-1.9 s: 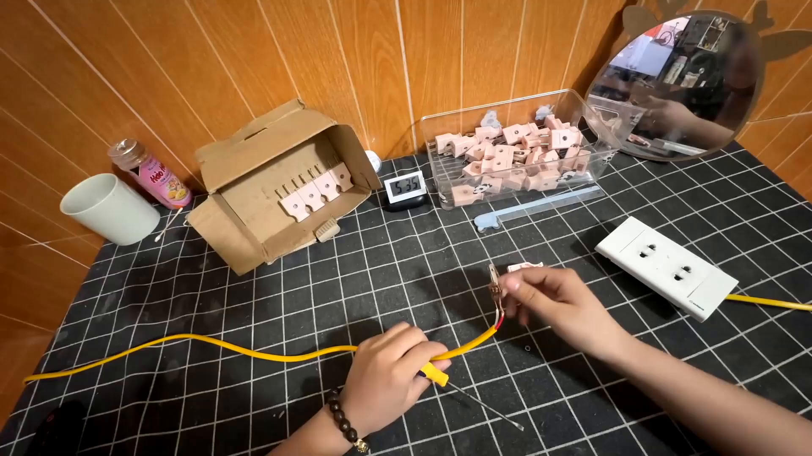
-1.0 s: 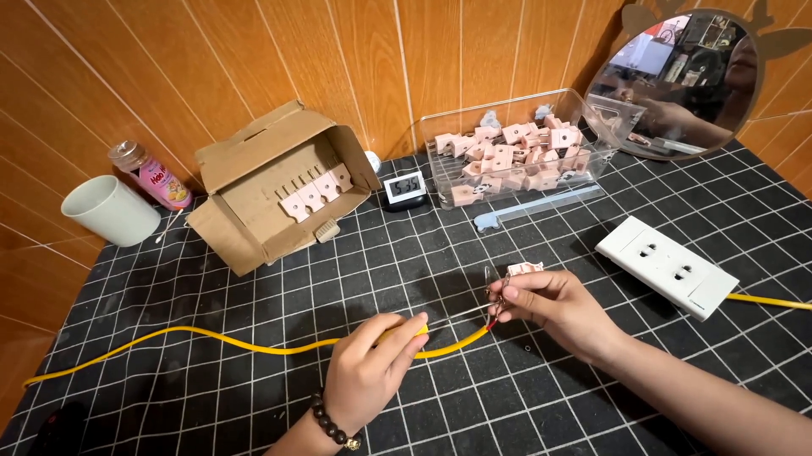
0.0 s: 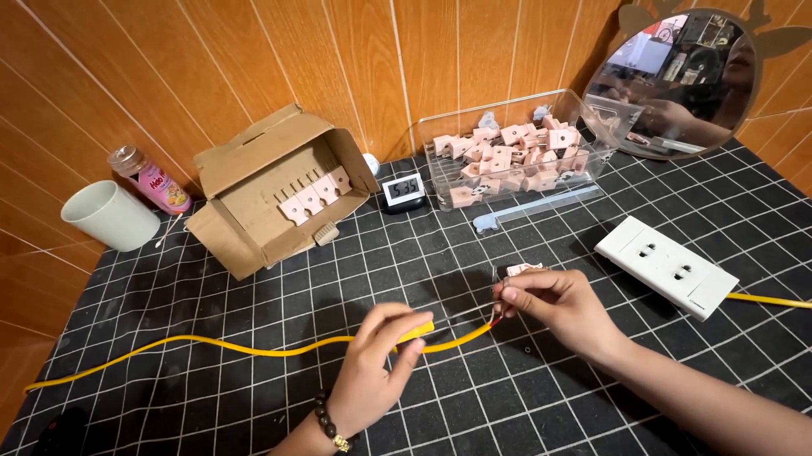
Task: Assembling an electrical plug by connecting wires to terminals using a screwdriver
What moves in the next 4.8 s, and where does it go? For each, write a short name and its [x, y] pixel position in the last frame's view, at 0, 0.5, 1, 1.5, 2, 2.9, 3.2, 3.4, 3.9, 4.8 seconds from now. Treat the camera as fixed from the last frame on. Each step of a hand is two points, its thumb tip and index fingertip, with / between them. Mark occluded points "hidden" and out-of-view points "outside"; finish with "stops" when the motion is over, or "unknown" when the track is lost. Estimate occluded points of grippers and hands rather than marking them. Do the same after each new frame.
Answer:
yellow and blue screwdriver: [425, 328] [424, 331] [438, 365] [435, 364] [437, 376] [417, 328] [418, 331] [419, 331] [426, 332] [435, 342]
metal plug prong: [502, 296] [499, 301] [499, 295] [502, 281] [487, 277] stops
metal plug prong: [495, 282] [494, 285] [492, 282] [486, 280] [494, 297] [497, 306] [498, 306] [498, 307] [500, 300] [497, 307]
left hand: [418, 341]/[431, 317] [421, 338]/[423, 322] [433, 359]/[434, 345] [432, 355]/[433, 351] [438, 360]/[436, 357] [411, 332]/[415, 313] [413, 334]/[421, 318] [415, 335]/[423, 321] [420, 345]/[430, 314] [446, 355]/[432, 336]

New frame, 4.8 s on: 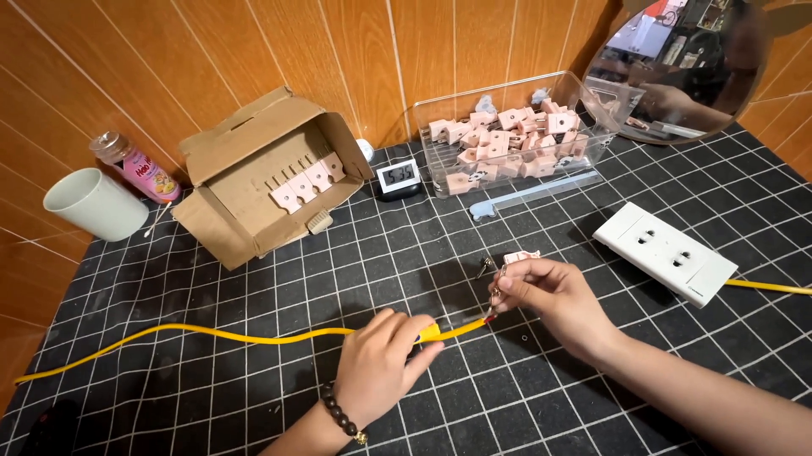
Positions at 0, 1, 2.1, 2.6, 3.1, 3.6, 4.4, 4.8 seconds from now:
yellow cable with stripped end: [249, 339] [244, 342] [192, 309] stops
yellow and blue screwdriver: [431, 332] [418, 361] [431, 406] [419, 411] [417, 413] [420, 400] [430, 386] [422, 311]
metal plug prong: [495, 295] [489, 302] [469, 372] [466, 371] [464, 366] [465, 355] [467, 353] [491, 276]
pink plug shell half: hidden [555, 266] [536, 275] [483, 338] [475, 352] [478, 356] [481, 358] [507, 286]
left hand: [443, 344]/[429, 326] [432, 334]/[425, 335] [457, 367]/[455, 366] [455, 370]/[451, 361] [449, 365]/[452, 356] [448, 355]/[448, 349] [448, 355]/[449, 340] [418, 329]/[420, 305]
right hand: [503, 284]/[495, 283] [496, 298]/[488, 298] [539, 296]/[536, 245] [493, 328]/[459, 338] [471, 366]/[466, 385] [460, 374]/[467, 383] [462, 367]/[477, 383] [494, 291]/[493, 298]

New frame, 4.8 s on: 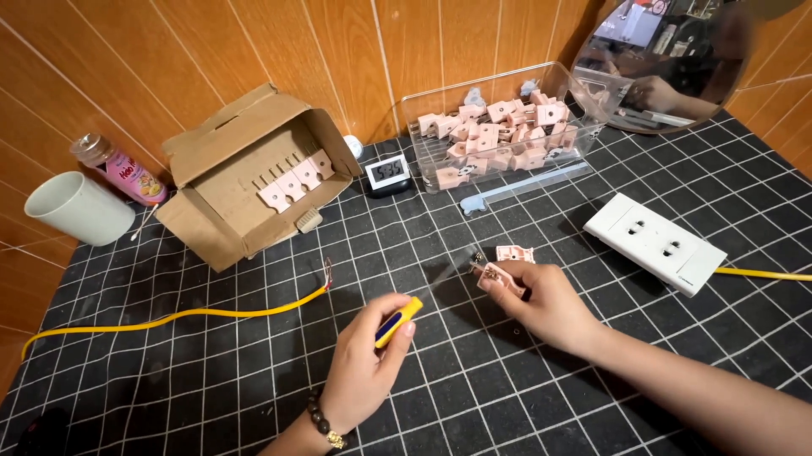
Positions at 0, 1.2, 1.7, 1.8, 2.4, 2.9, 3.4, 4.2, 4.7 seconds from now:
yellow and blue screwdriver: [412, 308] [416, 332] [419, 332] [420, 328] [418, 328] [417, 321] [411, 312] [384, 319] [393, 339]
metal plug prong: [475, 257] [475, 257] [475, 257] [475, 257] [475, 257] [475, 257] [460, 270] [428, 321] [429, 322]
metal plug prong: [482, 271] [477, 279] [476, 281] [476, 281] [477, 280] [482, 266] [488, 252] [469, 300] [469, 296]
pink plug shell half: [499, 280] [497, 289] [496, 292] [496, 292] [496, 292] [501, 264] [499, 266] [481, 319] [480, 317]
left hand: [409, 327]/[411, 302] [410, 344]/[410, 323] [420, 346]/[419, 322] [417, 340]/[428, 331] [421, 339]/[417, 322] [415, 335]/[414, 306] [409, 322]/[414, 303] [405, 316]/[415, 304] [416, 335]/[420, 321]
right hand: [485, 285]/[485, 293] [481, 296]/[483, 301] [484, 300]/[483, 298] [485, 299]/[490, 303] [485, 301]/[503, 312] [493, 273]/[503, 296] [493, 261]/[474, 268] [477, 317]/[450, 330] [471, 316]/[439, 314]

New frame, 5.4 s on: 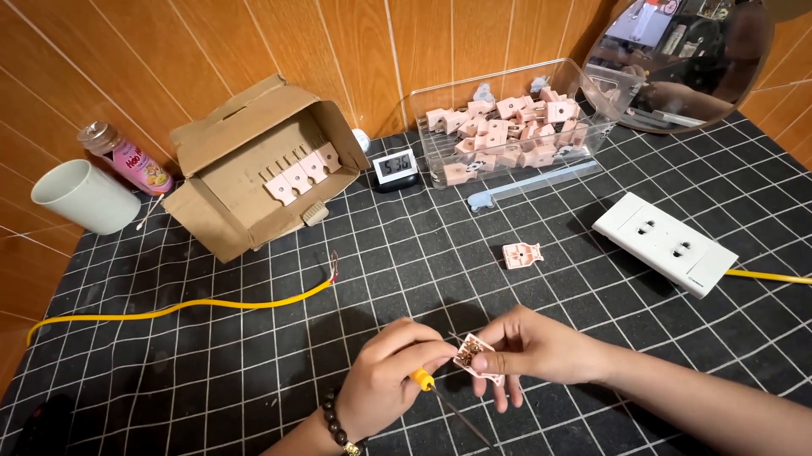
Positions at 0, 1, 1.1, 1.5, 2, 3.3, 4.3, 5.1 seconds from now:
yellow and blue screwdriver: [425, 381] [424, 326] [423, 324] [424, 318] [425, 321] [411, 294] [410, 306] [410, 306]
metal plug prong: [462, 357] [491, 271] [489, 272] [491, 268] [487, 268] [522, 219] [464, 311] [461, 321]
metal plug prong: [468, 345] [500, 265] [498, 265] [497, 263] [493, 264] [530, 210] [472, 303] [469, 310]
pink plug shell half: [478, 358] [501, 275] [501, 276] [503, 273] [502, 276] [539, 222] [486, 325] [481, 329]
pink plug shell half: [521, 255] [521, 255] [521, 255] [521, 255] [521, 255] [521, 255] [481, 362] [446, 340]
left hand: [442, 352]/[456, 349] [414, 341]/[420, 319] [414, 339]/[418, 317] [410, 325]/[425, 322] [435, 338]/[426, 301] [404, 313]/[415, 299] [480, 399]/[476, 369] [437, 339]/[432, 315]
right hand: [470, 368]/[474, 389] [493, 283]/[486, 295] [492, 284]/[485, 294] [495, 286]/[487, 271] [491, 290]/[493, 296] [532, 230]/[523, 236] [482, 327]/[461, 341] [476, 333]/[451, 339]

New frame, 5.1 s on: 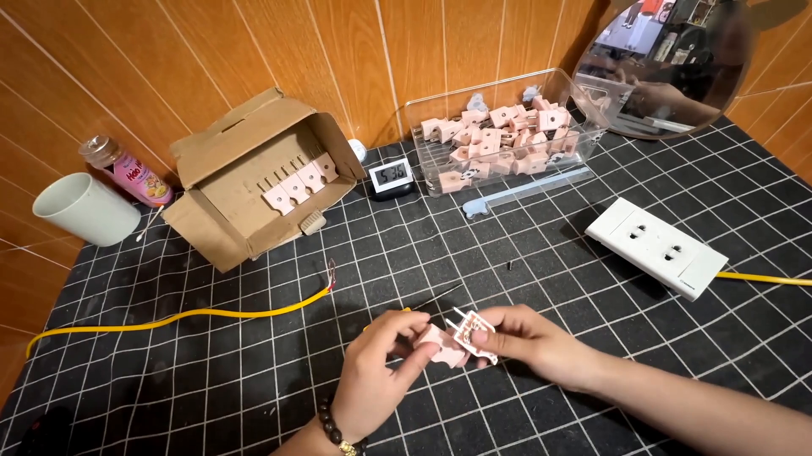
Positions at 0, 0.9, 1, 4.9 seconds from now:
metal plug prong: [455, 327] [464, 314] hidden [475, 287]
metal plug prong: [463, 315] [475, 307] hidden [483, 279]
pink plug shell half: [476, 334] [474, 320] [469, 329] [500, 303]
pink plug shell half: [441, 346] [441, 336] [452, 341] [503, 298]
left hand: [432, 345]/[427, 321] [449, 355]/[440, 341] [455, 361]/[448, 346] unknown
right hand: [471, 339]/[446, 345] [468, 323]/[453, 338] [462, 336]/[439, 342] [502, 286]/[474, 304]

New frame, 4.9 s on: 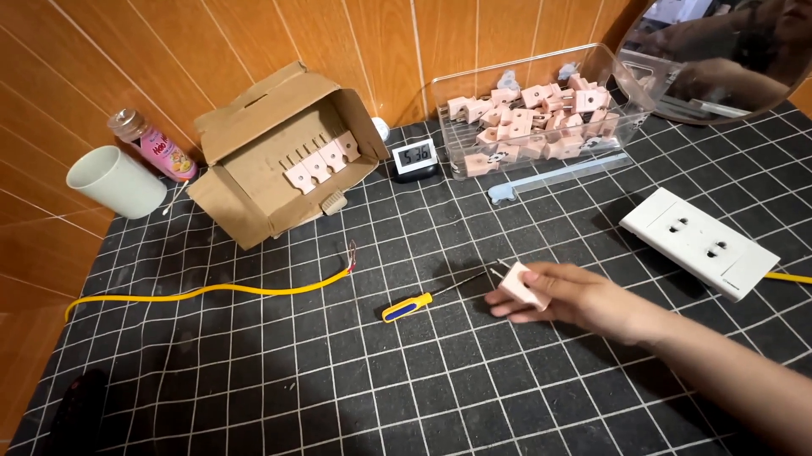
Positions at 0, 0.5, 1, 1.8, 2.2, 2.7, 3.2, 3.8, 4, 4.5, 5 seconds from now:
yellow and blue screwdriver: [421, 300] [421, 300] [421, 300] [421, 300] [421, 300] [421, 300] [421, 300] [421, 300] [421, 300] [421, 302] [435, 284]
metal plug prong: [496, 272] [511, 253] [506, 256] [497, 260] hidden hidden hidden hidden hidden hidden [509, 231]
metal plug prong: [505, 265] [520, 248] [517, 253] [512, 261] hidden hidden hidden hidden hidden hidden [523, 230]
pink plug shell half: [521, 290] [534, 273] [515, 291] [505, 289] [495, 319] [474, 316] [472, 320] [491, 339] [480, 323] [517, 274] [519, 260]
pink plug shell half: [524, 285] [537, 268] [517, 287] [505, 285] [491, 315] [471, 312] [468, 316] [486, 335] [473, 319] [517, 270] [519, 256]
right hand: [525, 273]/[494, 290] [539, 256]/[512, 273] [521, 281]/[498, 297] [506, 312]/[491, 294] [489, 349]/[474, 327] [499, 339]/[485, 290] [503, 298]/[497, 289] [497, 327]/[482, 330] [495, 339]/[471, 323] [520, 286]/[511, 274] [523, 278]/[518, 262]

